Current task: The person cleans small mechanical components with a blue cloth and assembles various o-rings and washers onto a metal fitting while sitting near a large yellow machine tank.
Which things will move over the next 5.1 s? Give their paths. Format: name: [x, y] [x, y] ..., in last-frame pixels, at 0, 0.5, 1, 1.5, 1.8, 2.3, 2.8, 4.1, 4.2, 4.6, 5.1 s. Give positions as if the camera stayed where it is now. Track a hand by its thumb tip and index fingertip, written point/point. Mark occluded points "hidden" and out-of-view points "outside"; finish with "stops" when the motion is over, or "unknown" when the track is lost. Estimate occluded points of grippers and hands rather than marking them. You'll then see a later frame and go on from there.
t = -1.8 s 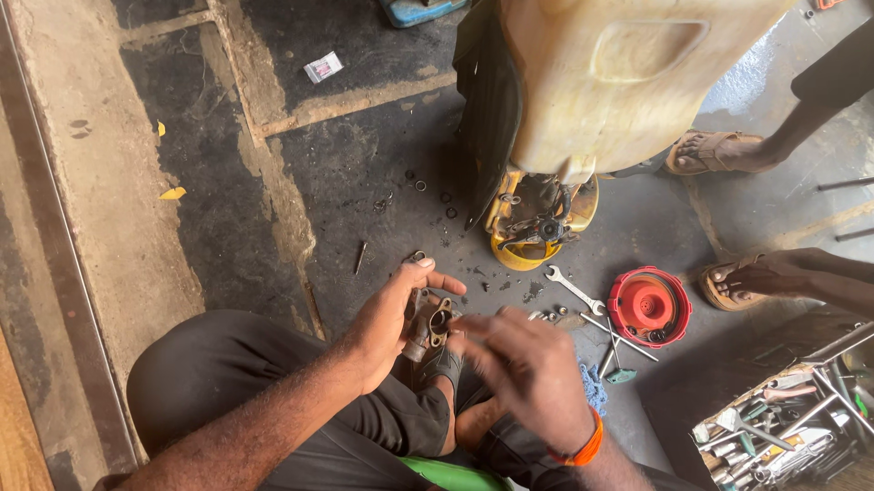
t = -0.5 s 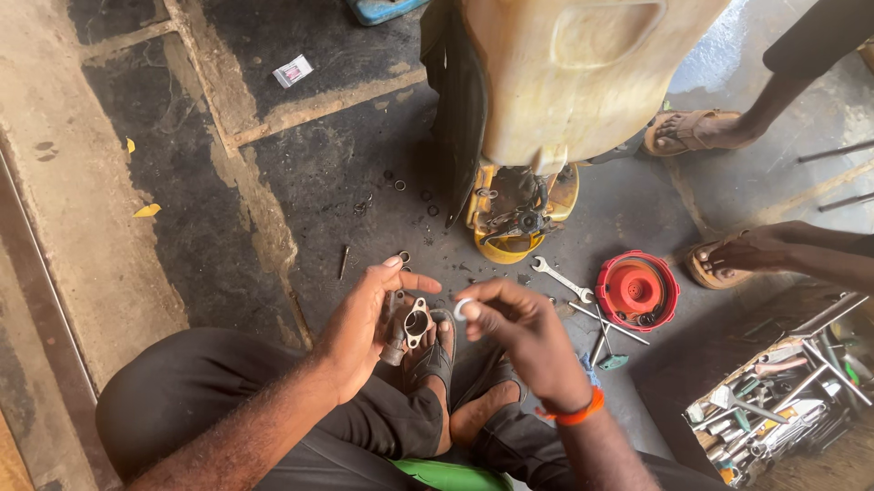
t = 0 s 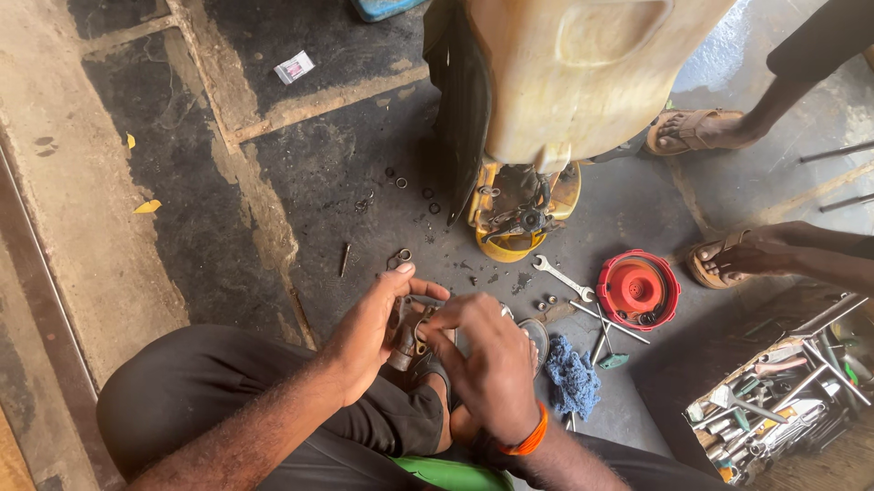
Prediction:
metal flanged fitting: [408, 334] [411, 337] [391, 323] [398, 321] [397, 334] [403, 341] [398, 333] [404, 337] [405, 338] [409, 346] [405, 336]
white washer: [442, 313] [418, 316] [396, 319] [403, 318] hidden hidden hidden hidden hidden hidden hidden
black rubber o-ring: hidden hidden hidden hidden hidden hidden [420, 286] [420, 289] [419, 289] [430, 298] [412, 330]
left hand: [402, 271]/[441, 301] [400, 284]/[436, 298] [382, 258]/[417, 290] [389, 258]/[424, 292] [404, 283]/[430, 295] [420, 299]/[425, 311] [409, 287]/[415, 302] [412, 294]/[416, 297] [410, 296]/[416, 300] [419, 304]/[424, 310] [410, 291]/[427, 299]
right hand: [428, 336]/[439, 321] [521, 267]/[526, 268] [642, 310]/[646, 307] [639, 309]/[643, 307] [631, 279]/[639, 285] [441, 294]/[449, 301] [450, 322]/[442, 306] [408, 343]/[417, 322] [406, 348]/[417, 324] [444, 314]/[445, 287] [419, 336]/[423, 319]

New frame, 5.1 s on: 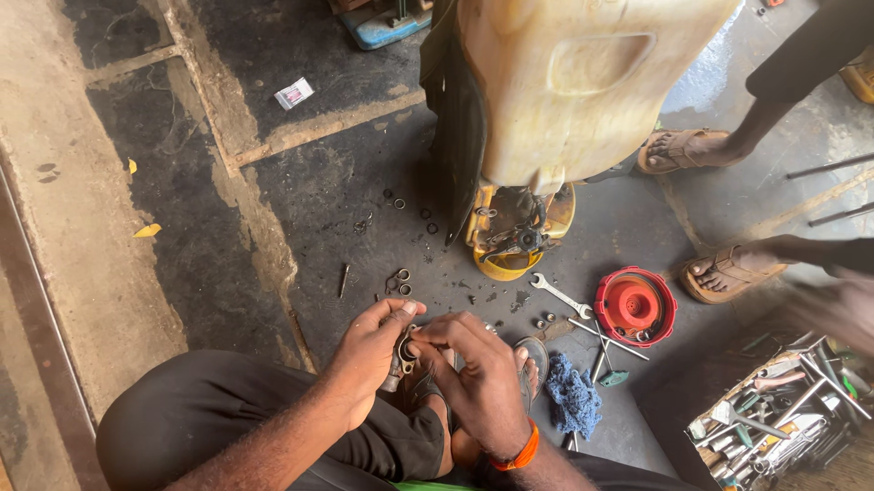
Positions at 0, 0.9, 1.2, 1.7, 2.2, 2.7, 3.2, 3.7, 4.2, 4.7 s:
metal flanged fitting: [403, 353] [332, 315] [338, 313] [341, 303] [352, 305] [390, 342] [404, 350] [404, 353] [402, 353] [414, 348]
black rubber o-ring: [411, 348] [334, 310] hidden hidden hidden hidden hidden hidden hidden hidden
metal ring washer: [403, 274] [403, 274] [403, 274] hidden hidden hidden [428, 299] [427, 304] [425, 304] [437, 305]
metal ring washer: [404, 289] [404, 289] [404, 289] hidden hidden hidden [467, 335] [454, 341] [465, 327] hidden
left hand: [408, 308]/[424, 315] [316, 260]/[344, 258] [323, 256]/[350, 256] [327, 250]/[355, 255] [340, 252]/[365, 257] [416, 305]/[409, 286] [421, 304]/[424, 318] [420, 307]/[423, 321] [414, 306]/[419, 322] [421, 308]/[429, 321]
right hand: [418, 353]/[421, 336] [449, 295]/[450, 288] [409, 284]/[410, 266] [405, 271]/[407, 264] [402, 287]/[410, 280] [426, 309]/[435, 302] [470, 323]/[469, 318] [479, 334]/[463, 325] [474, 329]/[462, 311] [441, 341]/[436, 326]

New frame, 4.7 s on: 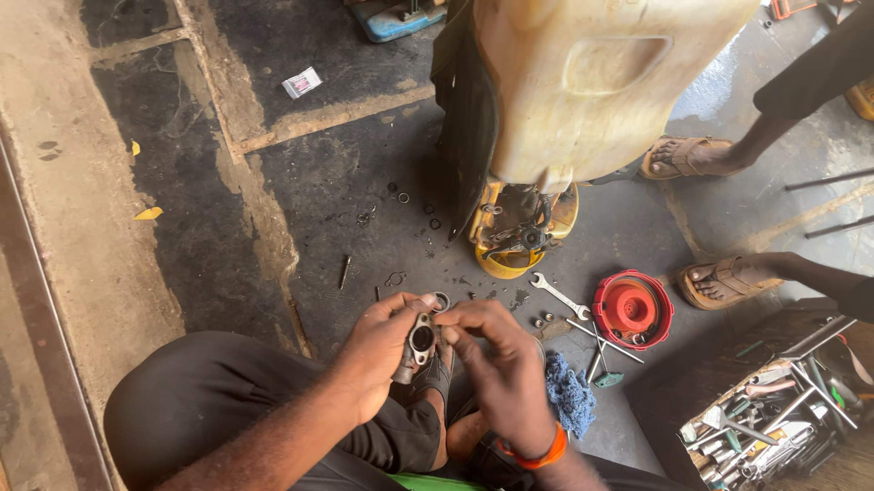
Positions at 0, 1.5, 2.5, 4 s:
metal flanged fitting: [418, 342] [419, 346] [419, 348] [318, 267]
left hand: [427, 303]/[434, 316] [425, 300]/[429, 313] [420, 296]/[434, 321] [321, 244]/[326, 240]
right hand: [447, 336]/[443, 321] [423, 347]/[441, 301] [452, 332]/[447, 327] [397, 286]/[387, 270]

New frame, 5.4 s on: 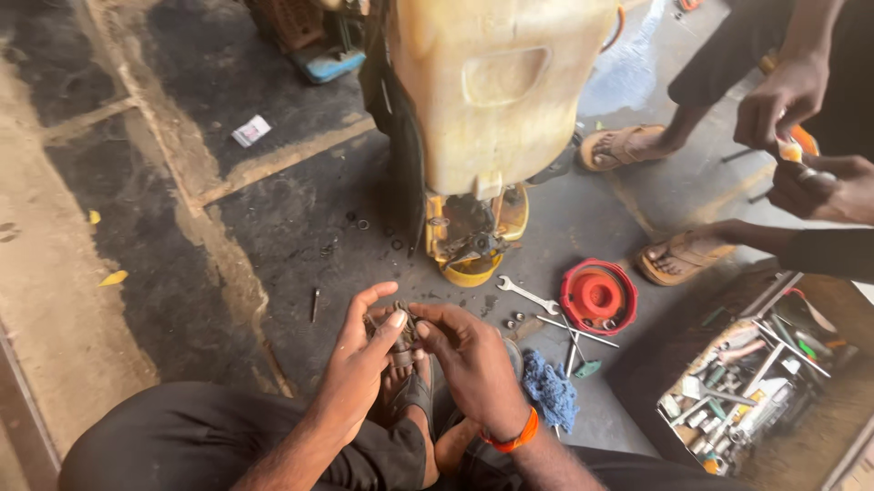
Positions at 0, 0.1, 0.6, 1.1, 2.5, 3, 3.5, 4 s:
metal flanged fitting: [397, 331] [397, 332] [383, 338] [404, 327] [434, 413] [454, 412] [383, 356] [391, 348]
thin wire clip: [406, 314] [409, 314] [385, 314] [408, 298] hidden hidden hidden hidden
left hand: [396, 315]/[395, 290] [395, 313]/[399, 289] [367, 309]/[380, 294] [403, 318]/[400, 291] [458, 417]/[443, 353] [448, 441]/[454, 382] [385, 337]/[387, 343] [391, 329]/[396, 335]
right hand: [419, 330]/[410, 312] [423, 333]/[417, 306] [374, 381]/[400, 309] [398, 362]/[421, 297] [461, 459]/[434, 389] [478, 456]/[452, 393] [528, 377]/[543, 360] [525, 323]/[521, 309]

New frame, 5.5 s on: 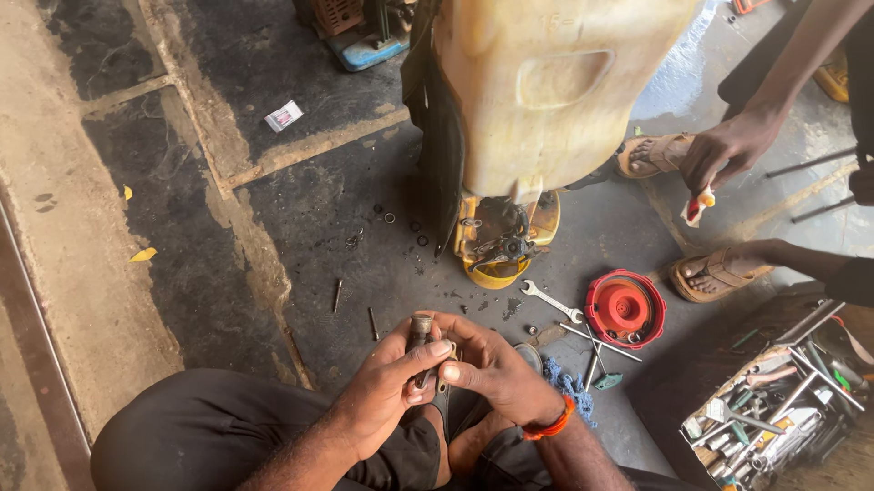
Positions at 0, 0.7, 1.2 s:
metal flanged fitting: [427, 355] [424, 352] [411, 340]
left hand: [441, 342]/[438, 345] [432, 330]/[432, 337] [418, 319]/[421, 320]
right hand: [447, 369]/[416, 321] [455, 359]/[408, 310] [439, 349]/[401, 309]

